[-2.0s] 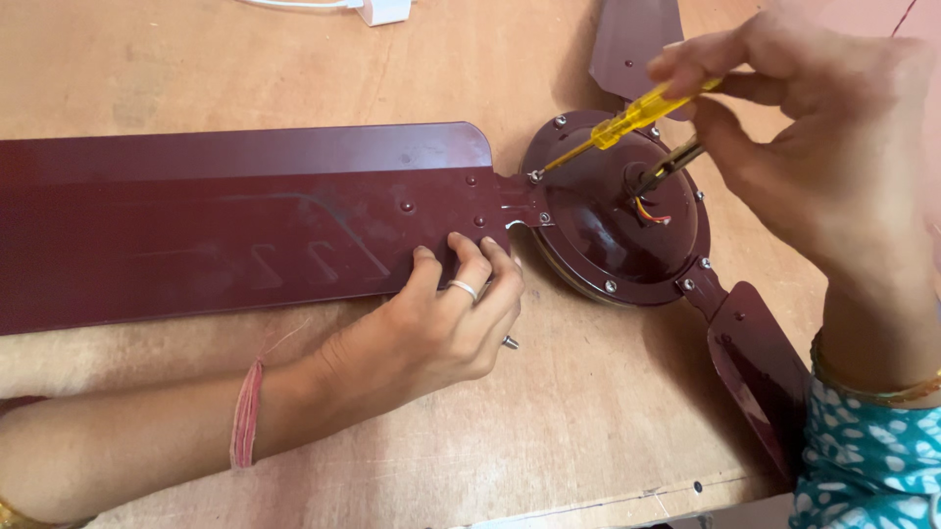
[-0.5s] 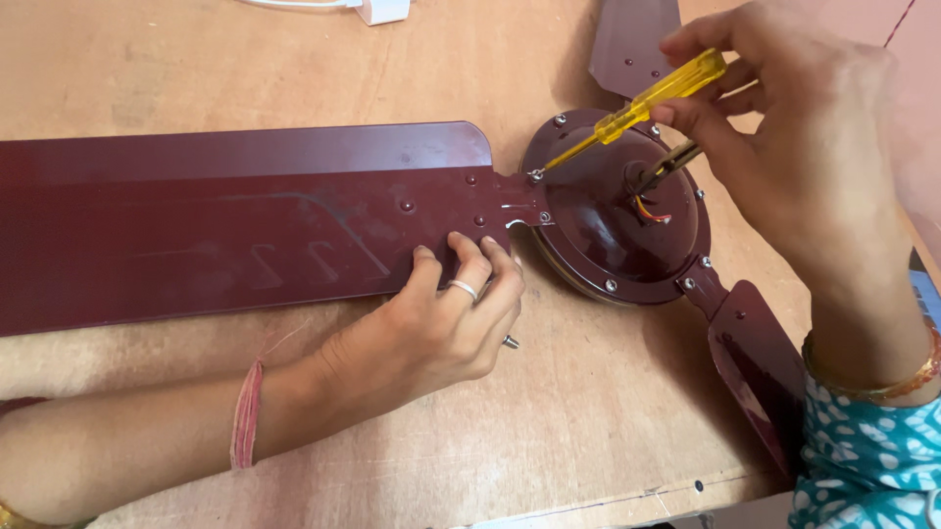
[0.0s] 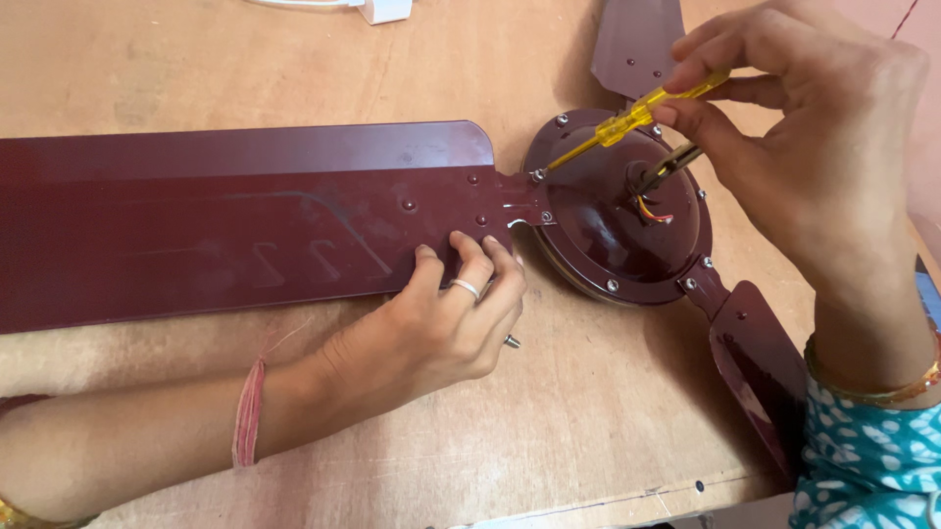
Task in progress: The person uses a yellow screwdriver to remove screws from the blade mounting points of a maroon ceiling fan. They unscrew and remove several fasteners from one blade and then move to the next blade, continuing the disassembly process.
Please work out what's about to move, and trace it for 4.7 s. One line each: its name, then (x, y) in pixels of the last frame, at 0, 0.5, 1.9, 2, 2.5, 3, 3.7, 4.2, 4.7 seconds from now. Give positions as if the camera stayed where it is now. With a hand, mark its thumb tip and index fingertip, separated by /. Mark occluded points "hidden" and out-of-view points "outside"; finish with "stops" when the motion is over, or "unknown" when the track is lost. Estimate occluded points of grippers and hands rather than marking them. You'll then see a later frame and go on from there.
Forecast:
right hand: (681, 104)/(696, 82) (680, 99)/(691, 46) (687, 90)/(697, 67) (683, 92)/(696, 71) (693, 84)/(704, 67) (693, 91)/(690, 59) (674, 92)/(692, 73) (692, 88)/(695, 63) (689, 90)/(695, 67)

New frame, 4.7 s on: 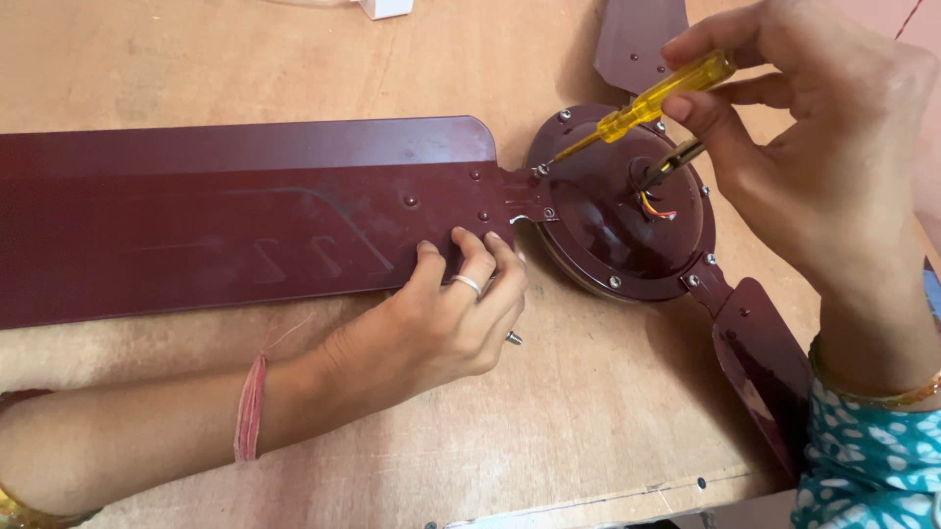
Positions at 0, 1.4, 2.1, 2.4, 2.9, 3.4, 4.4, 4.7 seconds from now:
right hand: (693, 88)/(700, 64) (681, 93)/(704, 65) (694, 88)/(703, 78) (698, 89)/(692, 61) (688, 94)/(714, 60) (683, 96)/(706, 59) (695, 84)/(695, 57) (672, 96)/(693, 52)

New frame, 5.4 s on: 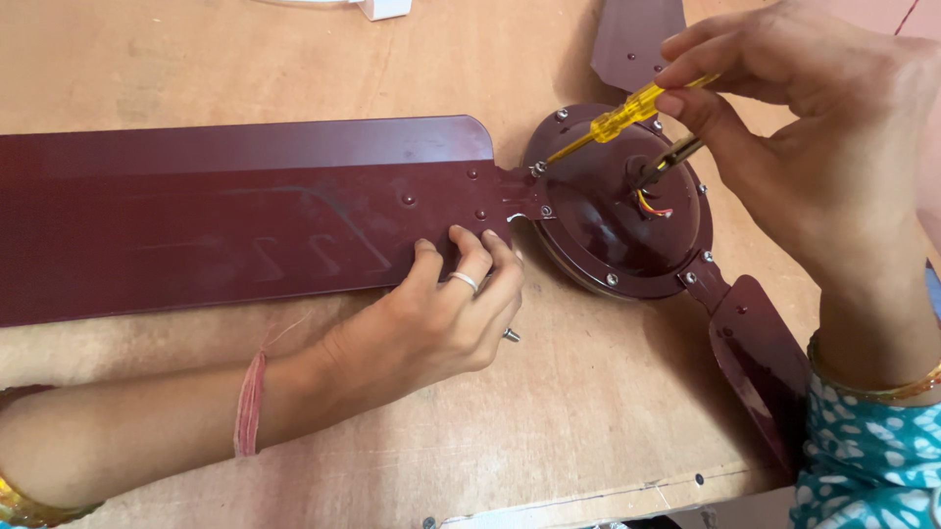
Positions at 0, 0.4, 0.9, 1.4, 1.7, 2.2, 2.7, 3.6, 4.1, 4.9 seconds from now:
right hand: (683, 92)/(681, 76) (699, 86)/(690, 56) (674, 99)/(693, 63) (691, 100)/(698, 77) (702, 83)/(704, 67) (713, 79)/(699, 46) (688, 80)/(702, 38) (700, 90)/(707, 79) (703, 93)/(707, 80) (704, 84)/(726, 54)

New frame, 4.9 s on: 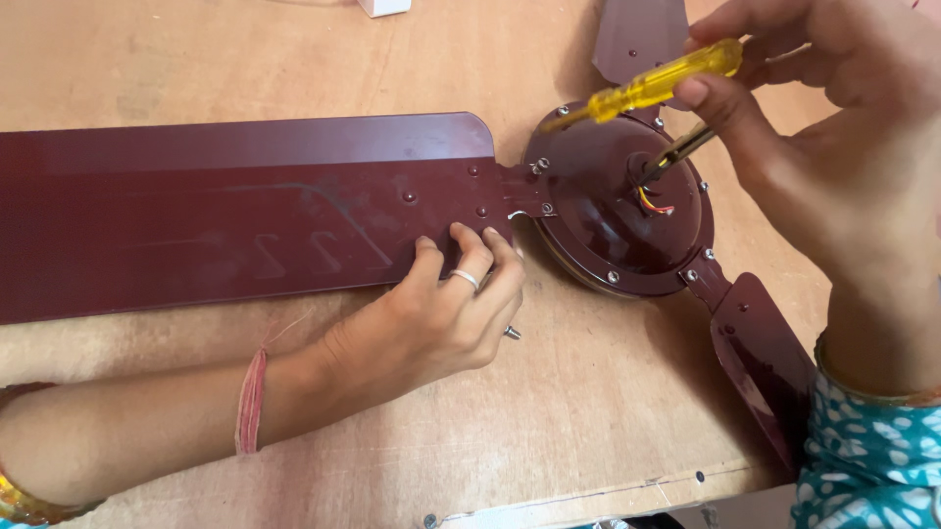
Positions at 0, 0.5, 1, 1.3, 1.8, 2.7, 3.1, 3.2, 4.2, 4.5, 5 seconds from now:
yellow screwdriver: (638, 93) (649, 139) (712, 231) hidden hidden hidden hidden hidden hidden hidden hidden
small silver screw: (543, 163) (543, 163) (543, 163) (543, 163) (542, 161) (541, 163) (555, 153) (567, 141) hidden hidden (522, 296)
left hand: (471, 290)/(483, 238) (476, 292)/(486, 238) (475, 289)/(485, 237) (479, 287)/(485, 235) (479, 286)/(481, 238) (483, 291)/(482, 240) (475, 288)/(481, 239) (477, 289)/(480, 238) (476, 297)/(464, 251) (472, 299)/(467, 246) (472, 300)/(457, 254)
right hand: (707, 82)/(729, 51) (753, 37)/(718, 47) (625, 80)/(594, 85) (560, 165)/(563, 133) (552, 168)/(563, 150) (543, 171)/(567, 156) (567, 158)/(568, 138) (584, 141)/(576, 121) (534, 309)/(514, 267) (536, 300)/(530, 271) (555, 229)/(541, 199)

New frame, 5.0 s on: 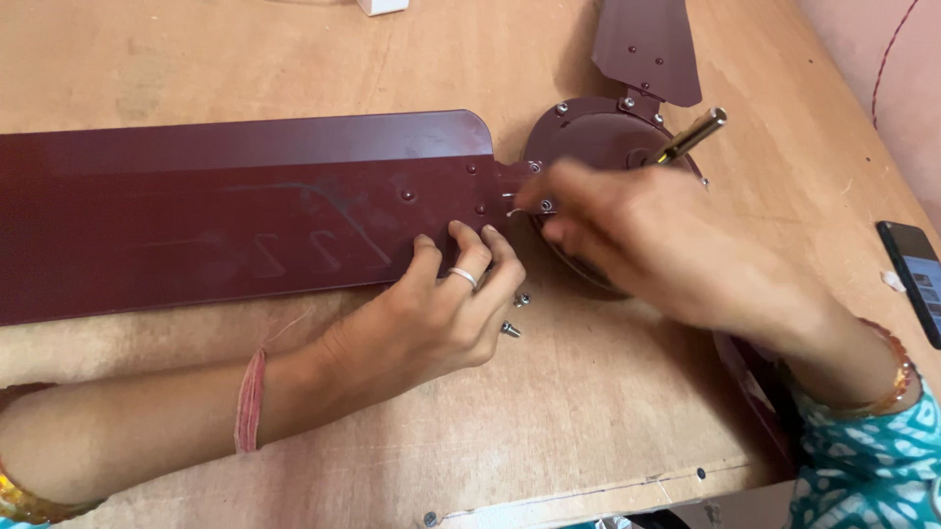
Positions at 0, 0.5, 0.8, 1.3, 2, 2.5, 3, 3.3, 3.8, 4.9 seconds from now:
yellow screwdriver: hidden (742, 77) (661, 41) (626, 26) (623, 44) (664, 38) (675, 44) (681, 48) stops
left hand: (472, 301)/(457, 255) (467, 294)/(470, 236) (472, 290)/(472, 235) (476, 303)/(468, 247) (468, 299)/(472, 241) (473, 303)/(473, 242) (472, 298)/(472, 239) (473, 303)/(473, 240) (472, 299)/(467, 247) (470, 296)/(473, 236)
right hand: (554, 229)/(540, 200) outside/(783, 28) outside outside outside (712, 5)/(705, 11) unknown

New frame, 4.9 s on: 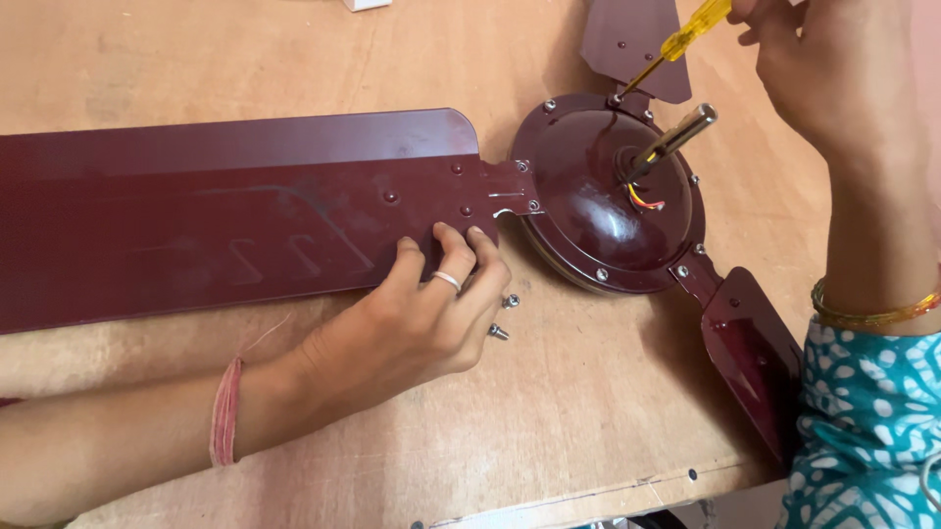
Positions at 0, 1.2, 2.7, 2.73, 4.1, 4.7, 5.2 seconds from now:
yellow screwdriver: (681, 41) (629, 64) (639, 57) (640, 60) (664, 64) stops
maroon fan blade: (246, 215) (246, 215) (246, 215) (246, 215) (294, 177) (292, 162) (293, 164)
left hand: (459, 301)/(462, 239) (450, 311)/(446, 257) (471, 305)/(485, 250) (469, 307)/(483, 252) (442, 273)/(460, 215) (425, 232)/(452, 184) (477, 235)/(495, 168)
right hand: (784, 6)/outside (680, 27)/(653, 11) (658, 48)/(650, 8) (656, 52)/(651, 10) (682, 45)/(685, 11) (686, 46)/(694, 5) (697, 56)/(708, 16)

